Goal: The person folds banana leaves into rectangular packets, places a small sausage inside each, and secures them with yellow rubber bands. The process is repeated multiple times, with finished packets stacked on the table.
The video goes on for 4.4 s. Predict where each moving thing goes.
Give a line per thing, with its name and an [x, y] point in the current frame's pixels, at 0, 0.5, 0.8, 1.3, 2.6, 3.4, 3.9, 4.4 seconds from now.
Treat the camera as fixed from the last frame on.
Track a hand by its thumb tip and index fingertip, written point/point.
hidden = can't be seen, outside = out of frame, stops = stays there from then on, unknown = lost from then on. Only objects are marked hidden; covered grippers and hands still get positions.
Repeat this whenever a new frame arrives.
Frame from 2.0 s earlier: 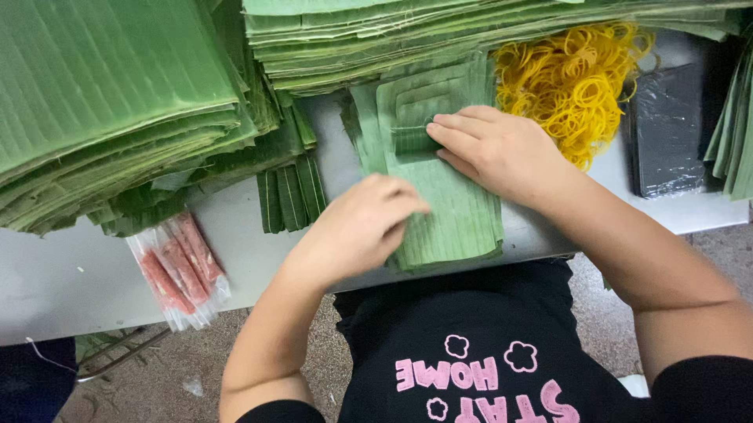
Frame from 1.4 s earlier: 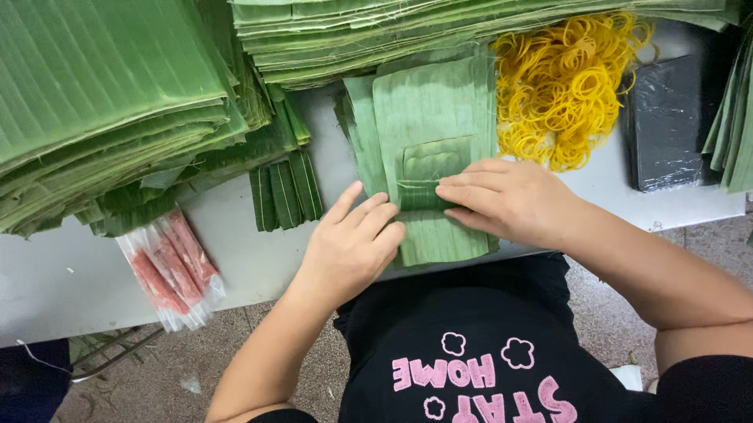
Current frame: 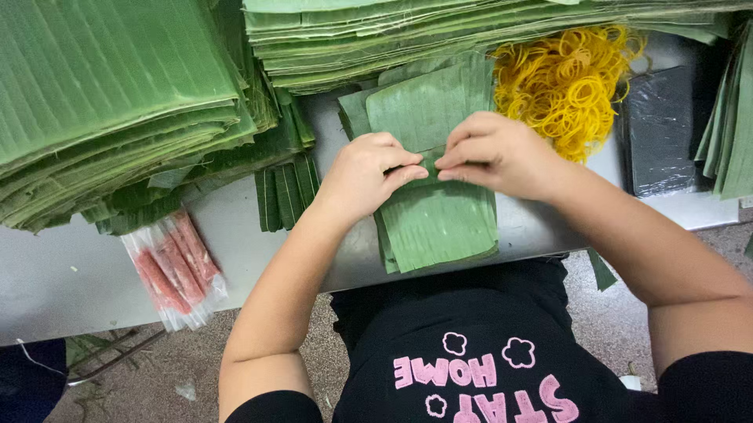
banana leaf packet: [431, 168] [422, 144] [415, 117] [432, 199] [450, 237] [466, 220] [482, 240] [453, 244]
cut banana leaf sheet: [426, 115] [420, 101] [414, 90] hidden hidden hidden hidden hidden
left hand: [427, 177]/[419, 163] [418, 151]/[407, 140] [409, 140]/[403, 96] [460, 221]/[450, 174] [451, 240]/[456, 172] [472, 282]/[443, 168] [466, 267]/[476, 194] [459, 279]/[458, 196]
right hand: [444, 181]/[441, 165] [433, 158]/[428, 141] [428, 136]/[423, 96] [460, 173]/[432, 137] [452, 266]/[432, 208] [493, 205]/[481, 156] [487, 197]/[473, 194] [555, 104]/[563, 96]

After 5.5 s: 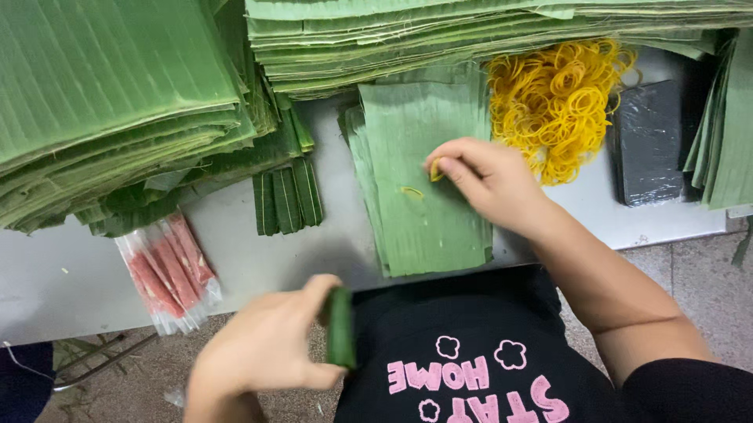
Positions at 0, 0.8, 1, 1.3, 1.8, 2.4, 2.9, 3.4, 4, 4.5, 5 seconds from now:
banana leaf packet: [340, 328] [398, 234] [405, 235] [447, 258] [412, 193] [426, 242] [434, 190] [411, 328] [260, 199] stops
yellow rubber band: [435, 172] [415, 167] [436, 174] [475, 186] [400, 199] [454, 190] [418, 194] [401, 321] hidden hidden hidden
left hand: [333, 377]/[339, 285] [413, 286]/[384, 182] [416, 290]/[398, 175] [439, 306]/[437, 202] [422, 258]/[403, 147] [427, 257]/[390, 234] [463, 236]/[406, 138] [396, 379]/[426, 249] [279, 251]/[275, 198] outside unknown
right hand: [443, 164]/[432, 159] [421, 187]/[423, 176] [436, 203]/[439, 192] [478, 190]/[476, 196] [438, 252]/[436, 242] [472, 206]/[435, 176] [466, 241]/[431, 203] [480, 303]/[456, 290] outside/[530, 419] outside/[537, 422] [527, 413]/[518, 397]

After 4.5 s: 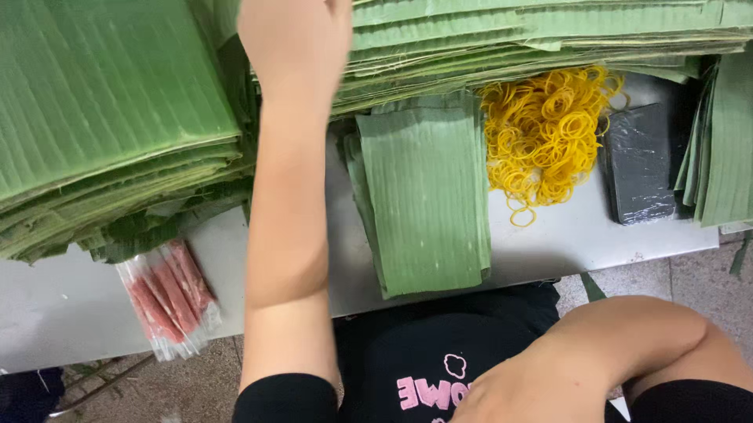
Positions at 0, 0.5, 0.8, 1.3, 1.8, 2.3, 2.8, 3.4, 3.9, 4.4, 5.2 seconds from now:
banana leaf with a pale edge rib: hidden hidden [425, 54] [402, 98] [458, 70] [352, 129] [377, 96] [244, 169] [413, 124] [411, 134] [348, 146]
right hand: outside outside/[515, 412] [468, 166]/[451, 184] [452, 141]/[441, 134] [547, 157]/[521, 150] [478, 144]/[454, 143] [496, 176]/[495, 147] [651, 148]/[578, 196] [436, 226]/[432, 244] [557, 164]/[523, 168] [456, 255]/[452, 260]

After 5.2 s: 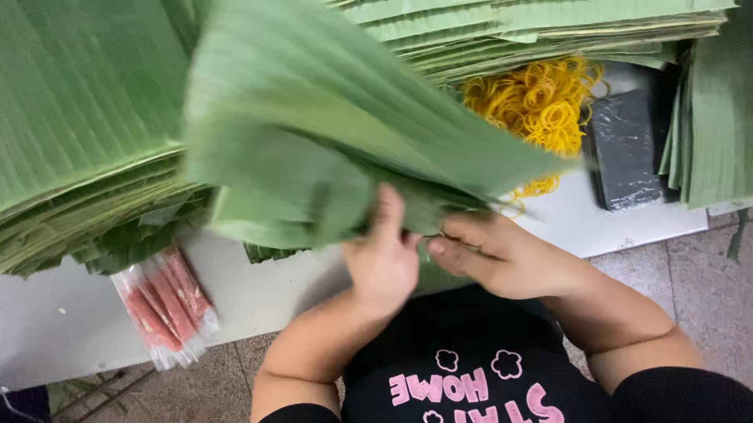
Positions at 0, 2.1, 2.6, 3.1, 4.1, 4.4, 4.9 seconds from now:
banana leaf with a pale edge rib: [335, 147] [341, 180] [339, 172] [332, 149] [115, 279] [263, 161] [405, 230]
large split banana leaf: hidden outside outside outside outside [410, 45] [410, 45]
left hand: [380, 193]/[376, 179] [358, 188]/[382, 152] [355, 171]/[376, 133] [284, 131]/[342, 105] [8, 303]/outside [347, 219]/[363, 205] [394, 200]/[423, 186]

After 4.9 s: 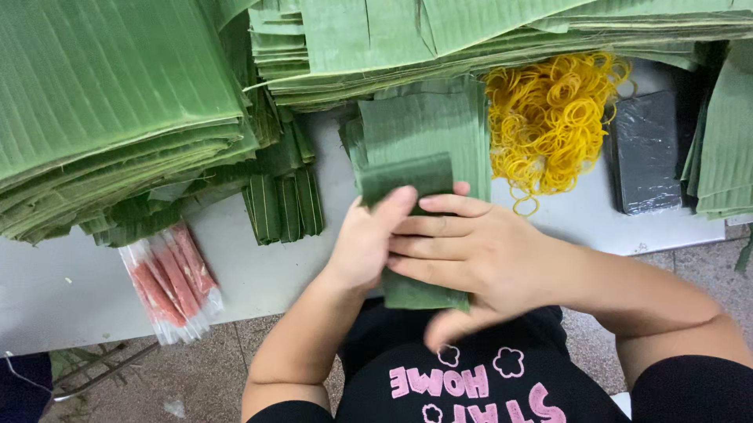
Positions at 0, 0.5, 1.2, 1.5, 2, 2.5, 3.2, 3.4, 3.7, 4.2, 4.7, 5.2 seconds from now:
banana leaf with a pale edge rib: [414, 223] [446, 283] [435, 184] [432, 184] [429, 182] [442, 189] [441, 175] [437, 169] [437, 167] [428, 154] [431, 203] [431, 198]
small plastic-wrapped sausage: hidden [148, 292] [148, 271] [141, 266] [395, 228] [441, 204] [447, 190] [438, 185] [425, 177] [404, 163] hidden hidden
cut banana leaf sheet: [421, 135] [421, 135] [421, 135] [421, 135] [421, 135] [421, 135] [421, 135] [421, 135] [421, 135] [421, 135] [441, 230] [430, 207]
left hand: [404, 192]/[434, 179] [454, 287]/[453, 278] [167, 266]/[152, 278] [155, 262]/[141, 279] [378, 232]/[375, 216] [408, 203]/[385, 223] [441, 202]/[433, 193] [429, 176]/[423, 161] [439, 192]/[431, 176] [449, 238]/[440, 216] [427, 243]/[435, 224] [431, 189]/[422, 174]
right hand: [433, 338]/[396, 258] [443, 258]/[461, 244] [438, 232]/[419, 208] [430, 234]/[416, 207] [449, 247]/[433, 206] [474, 206]/[481, 225] [463, 204]/[459, 190] [450, 194]/[449, 176] [451, 194]/[451, 171] [453, 174]/[443, 150] [471, 240]/[446, 203] [449, 223]/[444, 189]

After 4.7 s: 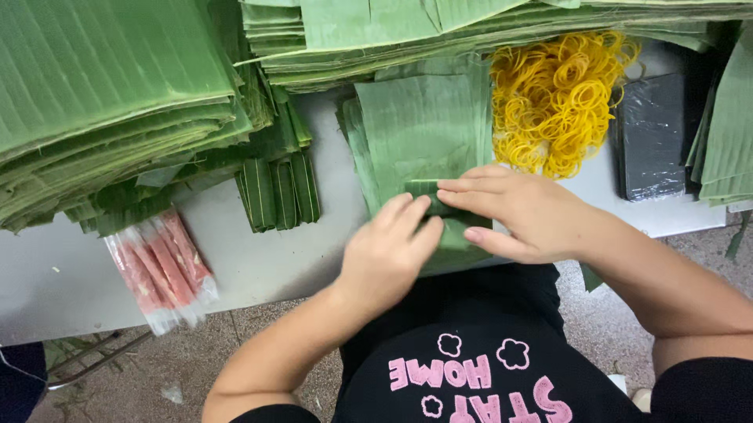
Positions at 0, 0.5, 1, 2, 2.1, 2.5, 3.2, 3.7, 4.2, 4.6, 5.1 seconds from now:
banana leaf with a pale edge rib: [431, 196] [430, 190] [438, 180] [421, 127] [417, 140] [406, 118] [427, 179] [457, 217] [464, 245] [470, 235] [477, 222]
cut banana leaf sheet: [441, 226] [430, 201] [438, 185] [420, 112] [416, 120] [406, 116] [428, 180] [458, 218] [466, 246] [472, 236] [479, 223]
left hand: [426, 237]/[434, 219] [430, 181]/[421, 166] [429, 194]/[426, 175] [419, 143]/[409, 126] [417, 158]/[409, 135] [408, 141]/[395, 102] [438, 201]/[433, 161] [447, 281]/[438, 151] [451, 255]/[473, 184] [433, 249]/[486, 220] [466, 254]/[477, 184]
right hand: [471, 234]/[446, 196] [448, 217]/[444, 181] [449, 196]/[444, 172] [438, 139]/[432, 109] [430, 154]/[428, 123] [422, 135]/[417, 104] [450, 243]/[425, 198] [460, 264]/[454, 180] [460, 265]/[446, 225] [440, 262]/[441, 233] [493, 200]/[469, 191]

